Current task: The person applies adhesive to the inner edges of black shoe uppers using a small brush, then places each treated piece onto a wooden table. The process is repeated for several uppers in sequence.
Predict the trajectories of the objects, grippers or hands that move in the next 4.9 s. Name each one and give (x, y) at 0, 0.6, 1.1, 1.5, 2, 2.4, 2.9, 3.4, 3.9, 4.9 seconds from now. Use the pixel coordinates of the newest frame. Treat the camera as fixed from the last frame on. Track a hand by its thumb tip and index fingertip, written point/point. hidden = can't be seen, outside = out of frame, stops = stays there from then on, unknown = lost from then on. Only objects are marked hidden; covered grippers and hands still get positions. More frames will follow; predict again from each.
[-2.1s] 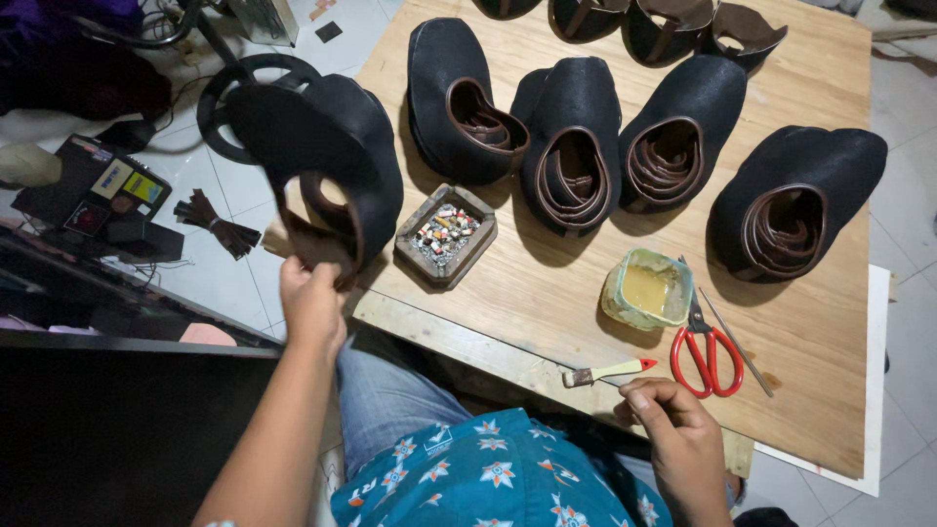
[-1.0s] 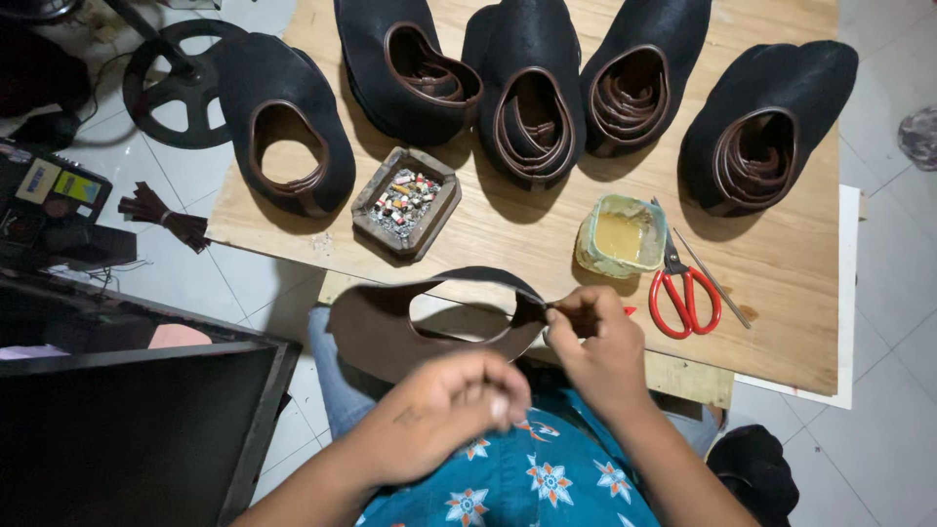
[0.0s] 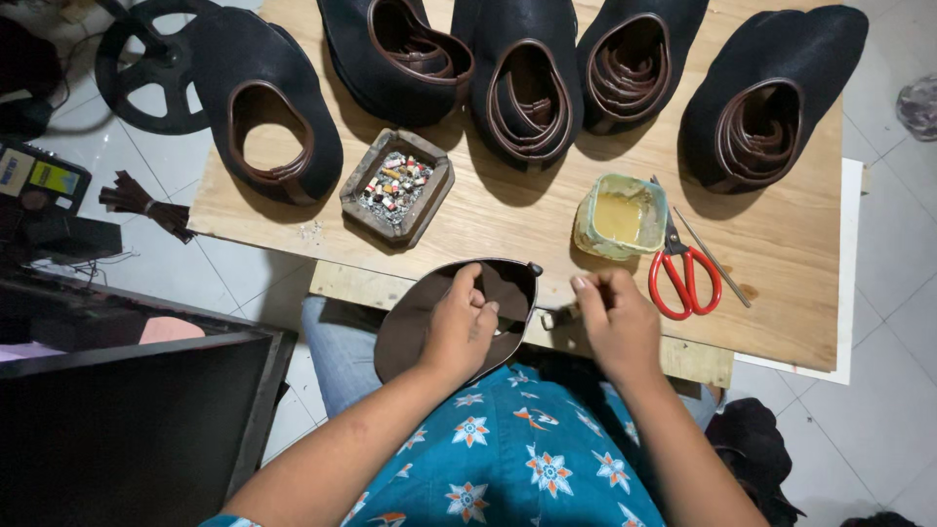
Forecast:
black shoe upper with brown lining: (439, 319) (456, 288) (458, 288) (459, 288) (460, 291) (466, 294) (474, 297) (472, 298) (459, 293) (458, 290)
small glue brush with red-tipped handle: (574, 313) (609, 313) (685, 217) (676, 205) (549, 270) (557, 261) (556, 270) (604, 276) (686, 208) (536, 258)
left hand: (492, 306)/(479, 275) (500, 267)/(475, 231) (504, 274)/(480, 233) (504, 274)/(485, 234) (505, 278)/(484, 236) (506, 284)/(494, 240) (515, 296)/(513, 252) (513, 295)/(509, 252) (504, 284)/(489, 236) (505, 287)/(486, 234)
right hand: (576, 283)/(589, 286) (628, 291)/(629, 308) (690, 226)/(696, 205) (679, 220)/(683, 200) (562, 286)/(563, 265) (569, 281)/(566, 260) (573, 290)/(573, 267) (632, 254)/(622, 256) (684, 219)/(691, 207) (540, 277)/(539, 258)

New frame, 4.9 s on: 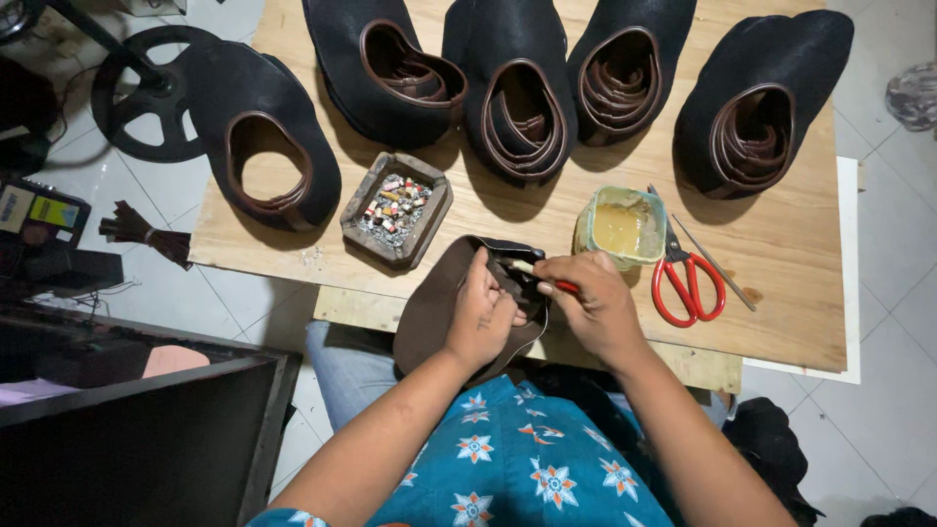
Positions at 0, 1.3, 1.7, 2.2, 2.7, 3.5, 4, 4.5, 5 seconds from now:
black shoe upper with brown lining: (461, 305) (462, 305) (463, 308) (464, 308) (463, 306) (471, 313) (463, 317) (475, 307) (494, 325)
small glue brush with red-tipped handle: (539, 274) (549, 286) (558, 293) (566, 311) (557, 311) (579, 293) (597, 303) (585, 303) (555, 276)
left hand: (507, 299)/(486, 247) (512, 302)/(488, 245) (505, 281)/(506, 283) (497, 279)/(497, 285) (494, 278)/(496, 282) (500, 287)/(497, 284) (498, 283)/(497, 283) (522, 312)/(519, 291) (505, 240)/(497, 236)
right hand: (543, 289)/(540, 270) (555, 299)/(552, 283) (570, 310)/(565, 294) (572, 322)/(572, 305) (569, 313)/(563, 302) (580, 306)/(584, 294) (603, 296)/(599, 294) (592, 314)/(591, 302) (555, 290)/(556, 275)

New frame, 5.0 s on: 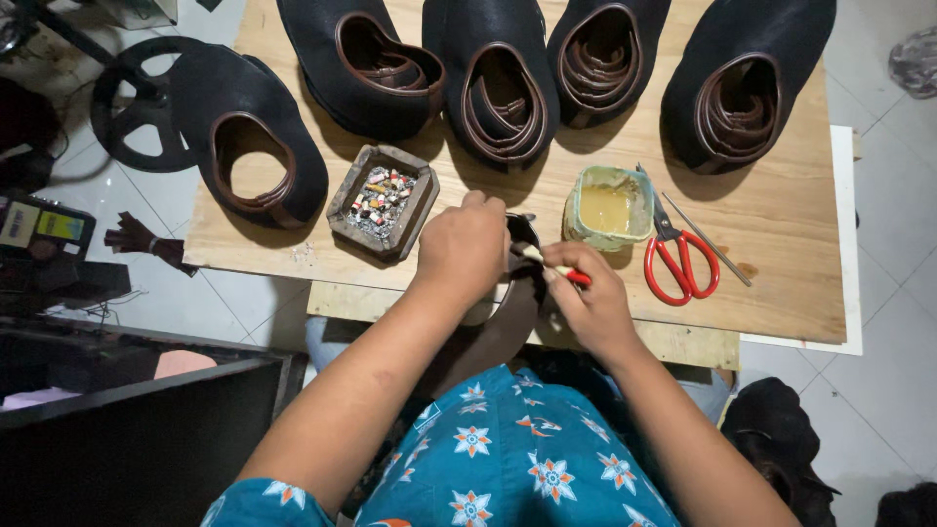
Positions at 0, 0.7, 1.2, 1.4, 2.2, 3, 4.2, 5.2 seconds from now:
black shoe upper with brown lining: (490, 315) (486, 320) (495, 311) (500, 260) (490, 332) (503, 329) (520, 310) (516, 331)
small glue brush with red-tipped handle: (549, 262) (540, 291) (591, 327) (644, 302) (511, 305) (653, 240) (495, 301) (498, 326)
left hand: (497, 229)/(490, 225) (504, 220)/(505, 214) (498, 222)/(498, 210) (452, 206)/(443, 167) (452, 315)/(431, 274) (432, 296)/(427, 280) (415, 291)/(447, 263) (430, 297)/(455, 274)
right hand: (550, 276)/(550, 261) (541, 300)/(547, 289) (625, 292)/(615, 295) (691, 270)/(667, 269) (520, 319)/(526, 305) (658, 257)/(669, 240) (505, 305)/(503, 293) (499, 339)/(496, 321)

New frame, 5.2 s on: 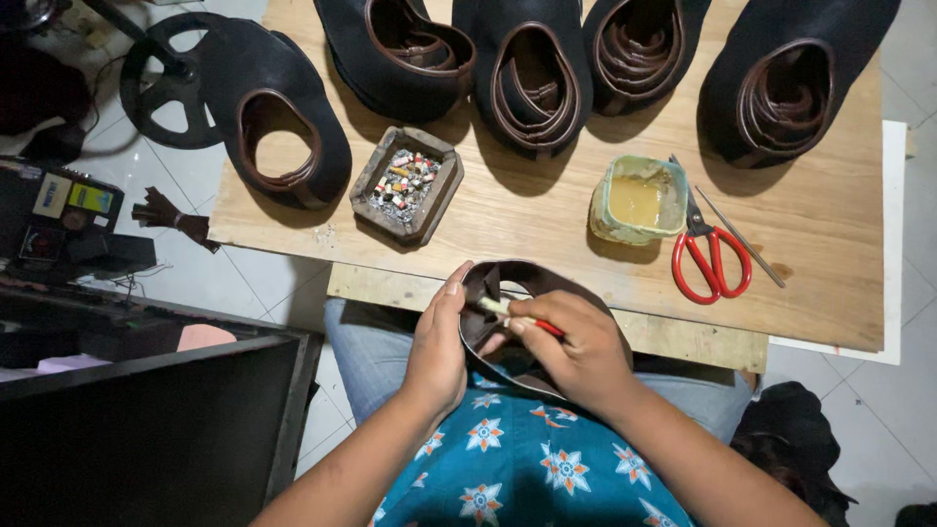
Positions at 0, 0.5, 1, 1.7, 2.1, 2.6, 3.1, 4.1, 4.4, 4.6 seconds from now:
black shoe upper with brown lining: (534, 322) (534, 319) (534, 311) (550, 311) (533, 327) (526, 330) (524, 323) (530, 329) (539, 318) (525, 325)
small glue brush with red-tipped handle: (517, 316) (674, 204) (663, 244) (521, 291) (523, 334) (526, 328) (520, 359) (583, 310) (524, 329) (532, 319)
left hand: (449, 284)/(474, 262) (432, 277)/(461, 258) (430, 265)/(461, 249) (445, 262)/(489, 249) (445, 273)/(491, 253) (452, 283)/(509, 264) (454, 284)/(519, 263) (439, 273)/(486, 242) (462, 294)/(498, 258) (457, 283)/(499, 250)
right hand: (517, 329)/(515, 312) (668, 213)/(683, 205) (671, 250)/(671, 234) (537, 317)/(537, 295) (546, 352)/(536, 330) (562, 359)/(558, 338) (557, 377)/(550, 355) (604, 321)/(595, 306) (538, 334)/(537, 321) (557, 317)/(546, 310)

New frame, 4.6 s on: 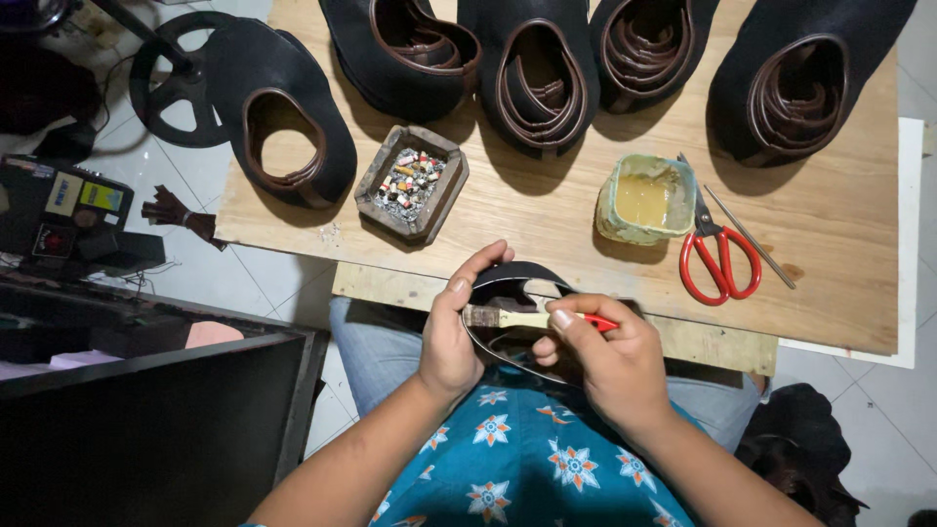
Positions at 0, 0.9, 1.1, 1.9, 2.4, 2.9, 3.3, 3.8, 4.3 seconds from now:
black shoe upper with brown lining: (530, 325) (549, 312) (542, 308) (540, 322) (544, 317) (532, 310) (539, 338) (500, 306) (528, 292)
small glue brush with red-tipped handle: (537, 319) (561, 314) (571, 310) (540, 312) (549, 302) (547, 297) (569, 285) (607, 282) hidden
left hand: (462, 282)/(504, 249) (471, 293)/(495, 246) (470, 293)/(496, 249) (469, 280)/(502, 252) (474, 288)/(505, 258) (460, 275)/(493, 256) (475, 289)/(495, 277) (398, 263)/(430, 245) (395, 261)/(438, 232)
right hand: (563, 317)/(551, 310) (588, 318)/(585, 309) (574, 315)/(578, 307) (559, 306)/(551, 302) (567, 297)/(558, 292) (561, 316)/(559, 295) (589, 310)/(571, 286) (622, 290)/(626, 276) (655, 279)/(662, 269)

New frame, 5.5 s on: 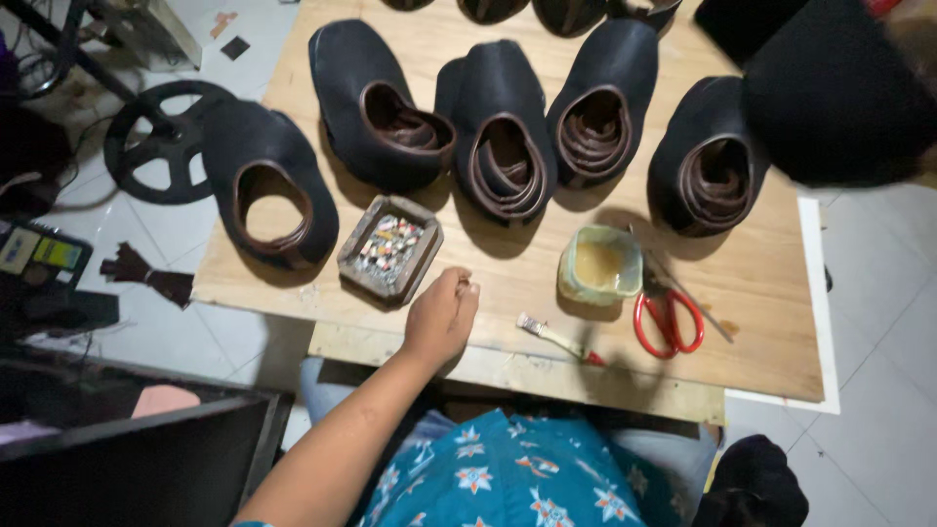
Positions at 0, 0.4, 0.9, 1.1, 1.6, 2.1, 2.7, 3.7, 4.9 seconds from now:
black shoe upper with brown lining: (827, 88) outside (740, 11) (719, 41) stops
black shoe upper with brown lining: (269, 184) (269, 184) (269, 184) (269, 184) (269, 184) (269, 184) (271, 181) (372, 355) (423, 362)
left hand: (475, 284)/(468, 272) (477, 313)/(465, 310) (469, 358)/(458, 346) (470, 361)/(458, 347) (483, 318)/(467, 311) (350, 291)/(302, 287) (277, 235)/(270, 254) (439, 358)/(446, 351) (484, 311)/(485, 313)
right hand: (854, 180)/(865, 145) (858, 33)/(858, 12) (748, 25)/(751, 29) (734, 57)/(738, 56) (702, 189)/(705, 194) (610, 373)/(607, 368) (594, 365)/(597, 357) (519, 364)/(511, 358) (509, 303)/(505, 285)

